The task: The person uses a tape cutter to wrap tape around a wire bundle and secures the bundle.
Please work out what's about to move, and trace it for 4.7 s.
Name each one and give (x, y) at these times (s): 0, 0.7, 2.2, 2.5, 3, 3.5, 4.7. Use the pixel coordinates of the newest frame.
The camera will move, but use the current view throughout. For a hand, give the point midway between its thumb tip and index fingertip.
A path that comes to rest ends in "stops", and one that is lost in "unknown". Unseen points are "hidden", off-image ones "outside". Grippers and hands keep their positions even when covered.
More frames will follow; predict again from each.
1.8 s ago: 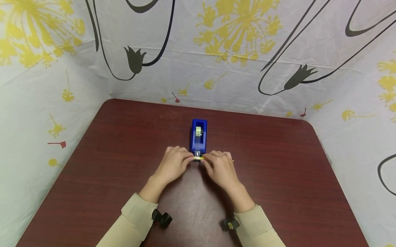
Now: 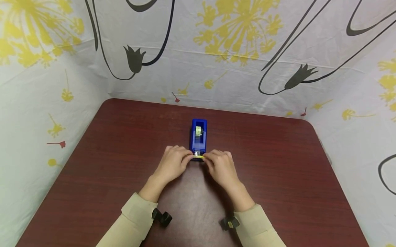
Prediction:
right hand: (207, 158) (207, 157) (208, 155) (206, 156) (199, 161) (199, 156) (199, 155)

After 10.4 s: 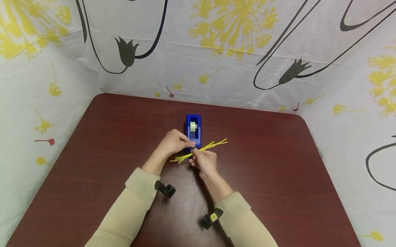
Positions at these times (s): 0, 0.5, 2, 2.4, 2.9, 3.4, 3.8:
right hand: (197, 154) (194, 156) (201, 151) (201, 149) (200, 149) (200, 153) (207, 146)

